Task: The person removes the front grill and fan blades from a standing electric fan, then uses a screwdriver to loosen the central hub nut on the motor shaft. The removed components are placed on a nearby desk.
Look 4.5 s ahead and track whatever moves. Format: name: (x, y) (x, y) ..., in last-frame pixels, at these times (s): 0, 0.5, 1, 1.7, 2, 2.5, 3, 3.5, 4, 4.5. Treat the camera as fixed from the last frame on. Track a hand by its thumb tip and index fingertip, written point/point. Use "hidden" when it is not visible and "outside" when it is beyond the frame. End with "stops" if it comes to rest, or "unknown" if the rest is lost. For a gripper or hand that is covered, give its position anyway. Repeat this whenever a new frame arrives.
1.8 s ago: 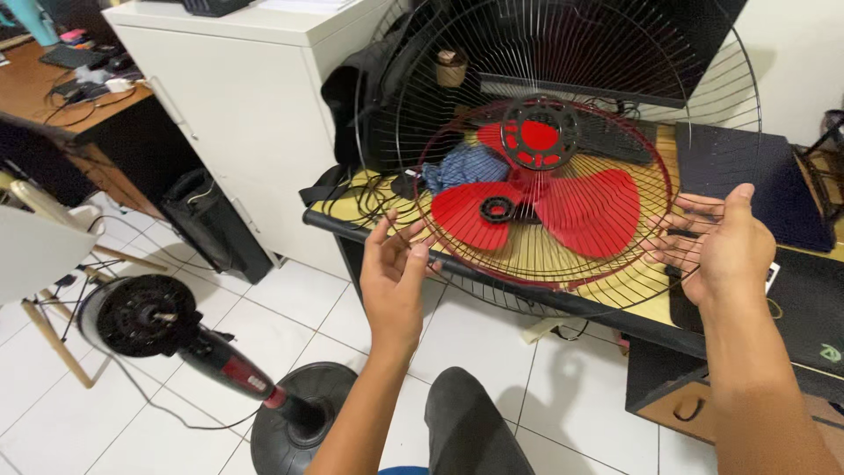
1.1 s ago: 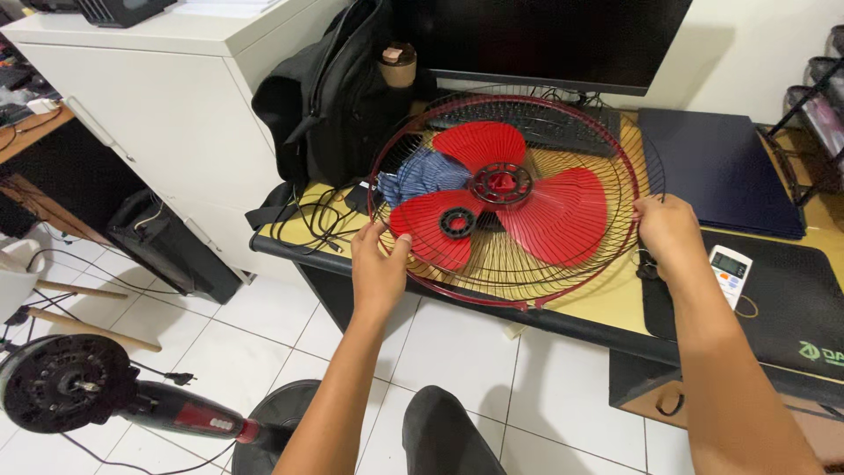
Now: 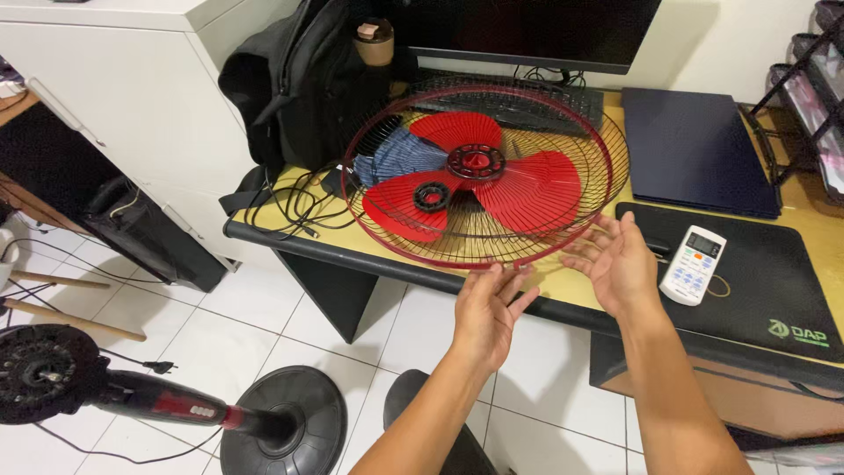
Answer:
black wire fan grill: (483, 169) (464, 154) (469, 156) (479, 168) (465, 155) (465, 155) (465, 155) (465, 155) (465, 155) hidden
red-rimmed fan grill with red blades: (480, 177) (468, 164) (472, 165) (472, 176) (463, 163) (463, 163) (463, 163) (463, 163) (463, 163) hidden
screwdriver with purple and red handle: hidden hidden (562, 226) (627, 308) (549, 297) (276, 374) (243, 407) (240, 416) (156, 381) (129, 391)
left hand: (496, 264)/(499, 266) (483, 242)/(489, 243) (484, 239)/(491, 235) (481, 262)/(484, 262) (366, 306)/(391, 293) (261, 380)/(282, 366) (221, 425)/(253, 397) (222, 431)/(251, 401) (116, 467)/(128, 439) outside/(102, 456)
right hand: (629, 212)/(584, 214) (581, 227)/(577, 212) (545, 227)/(565, 218) (653, 308)/(665, 294) (587, 312)/(602, 290) (299, 401)/(309, 377) (290, 410)/(273, 421) (250, 448)/(241, 436) (181, 414)/(177, 376) (145, 392)/(156, 370)

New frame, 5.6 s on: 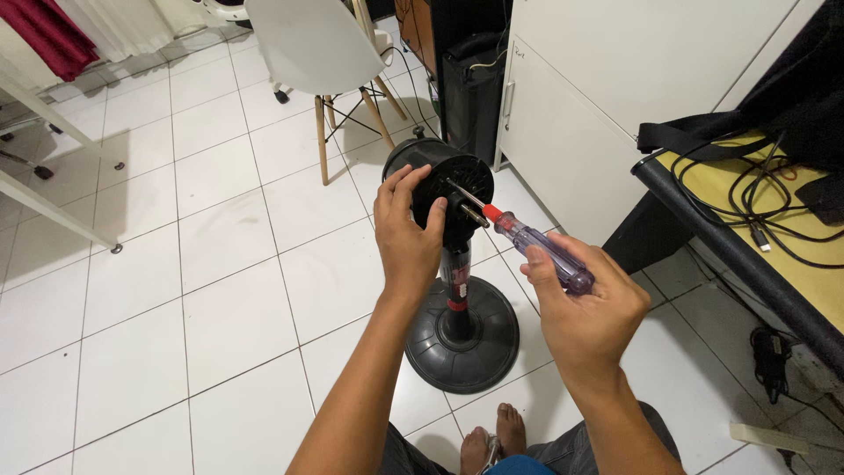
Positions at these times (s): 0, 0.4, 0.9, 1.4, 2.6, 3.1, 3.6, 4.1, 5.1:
left hand: (442, 201)/(428, 170) (439, 191)/(428, 166) (442, 190)/(435, 151) (441, 190)/(439, 152) (450, 187)/(441, 153) stops
right hand: (535, 251)/(548, 235) (520, 252)/(541, 236) (518, 247)/(539, 234) (510, 253)/(531, 229) (515, 251)/(543, 229) (524, 249)/(548, 234) (515, 251)/(562, 230) (525, 242)/(550, 245) (530, 263)/(526, 225)

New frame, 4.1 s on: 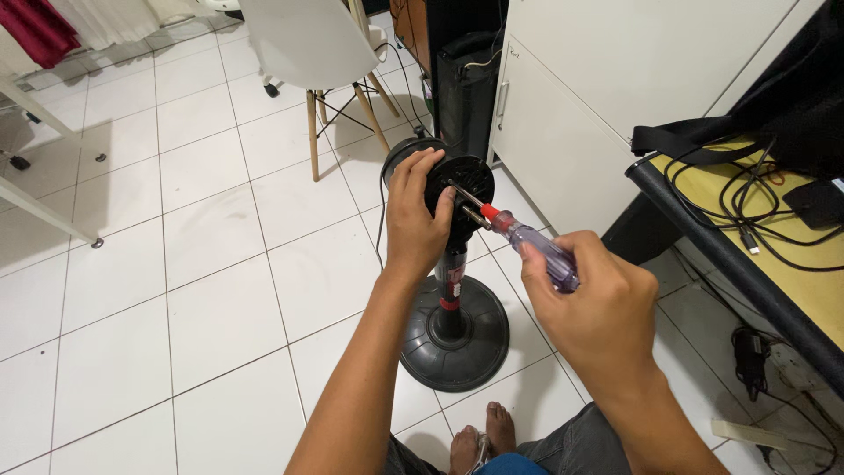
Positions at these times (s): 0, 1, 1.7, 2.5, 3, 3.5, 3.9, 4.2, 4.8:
left hand: (449, 190)/(438, 154) (449, 190)/(440, 152) (459, 193)/(456, 180) (431, 189)/(420, 156) (432, 189)/(426, 157) stops
right hand: (528, 247)/(553, 249) (532, 267)/(529, 229) (531, 245)/(562, 220) (520, 264)/(552, 227) (530, 245)/(564, 271) (525, 262)/(552, 236) (532, 235)/(568, 268) (522, 239)/(555, 229) (509, 226)/(543, 226)

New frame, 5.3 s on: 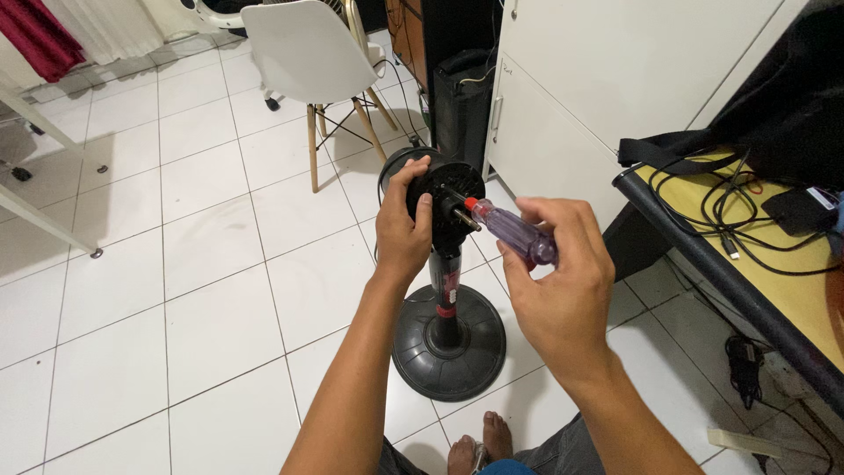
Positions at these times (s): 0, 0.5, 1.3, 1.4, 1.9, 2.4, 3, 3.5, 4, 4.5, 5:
screwdriver with purple and red handle: (496, 219) (501, 220) (499, 224) (499, 219) (503, 226) (507, 236) (503, 241) (510, 241) (512, 267) (493, 269) (518, 241)
left hand: (424, 195)/(424, 166) (425, 195)/(425, 168) (436, 193)/(428, 173) (437, 194)/(427, 172) (436, 192)/(423, 168) (435, 193)/(424, 169) (435, 193)/(423, 170) (435, 194)/(425, 171) (423, 228)/(410, 172) (421, 223)/(408, 180) (431, 206)/(418, 170)
right hand: (504, 241)/(522, 207) (500, 226)/(537, 213) (493, 243)/(544, 220) (507, 230)/(542, 228) (510, 248)/(524, 219) (514, 255)/(535, 238) (512, 267)/(524, 244) (520, 269)/(533, 246) (525, 289)/(546, 272) (504, 288)/(521, 272) (530, 258)/(549, 243)

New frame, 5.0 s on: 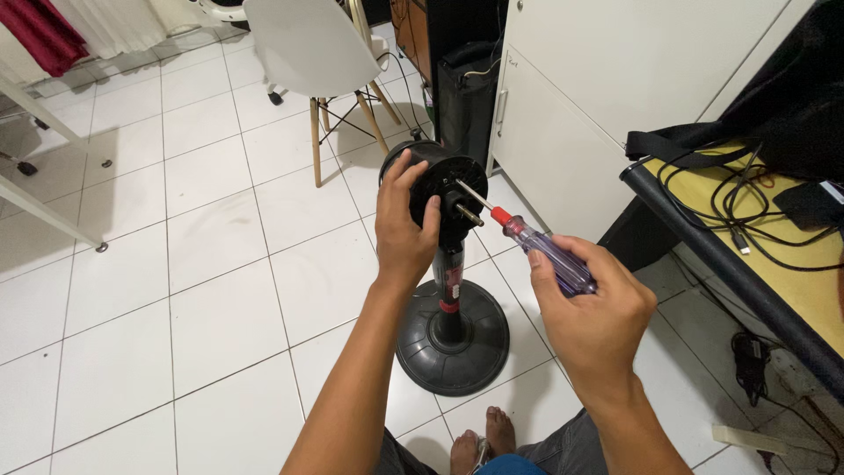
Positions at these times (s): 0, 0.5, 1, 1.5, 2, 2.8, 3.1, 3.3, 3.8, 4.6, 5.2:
right hand: (536, 253)/(557, 237) (528, 248)/(545, 233) (519, 253)/(538, 233) (526, 259)/(544, 237) (527, 259)/(543, 238) (529, 260)/(545, 241) (526, 257)/(545, 239) (527, 259)/(545, 240) (529, 263)/(535, 244) (531, 273)/(537, 254) (532, 253)/(543, 230)

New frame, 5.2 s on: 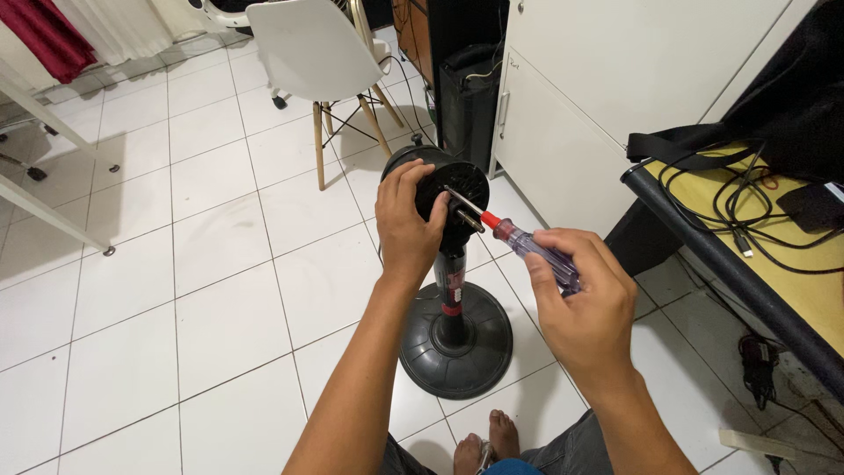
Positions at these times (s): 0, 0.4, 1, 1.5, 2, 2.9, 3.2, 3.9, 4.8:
screwdriver with purple and red handle: (512, 236) (513, 241) (518, 251) (513, 249) (516, 258) (531, 286) (530, 290) (528, 290) (521, 291)
left hand: (445, 195)/(428, 169) (443, 196)/(428, 170) (445, 198)/(431, 172) (446, 228)/(424, 170) (449, 230)/(435, 175) (460, 244)/(452, 193) stops
right hand: (530, 258)/(541, 235) (533, 260)/(541, 262) (530, 277)/(546, 259) (526, 276)/(537, 259) (528, 283)/(540, 269) (538, 318)/(558, 299) (537, 323)/(556, 301) (534, 322)/(554, 298) (525, 318)/(542, 308)

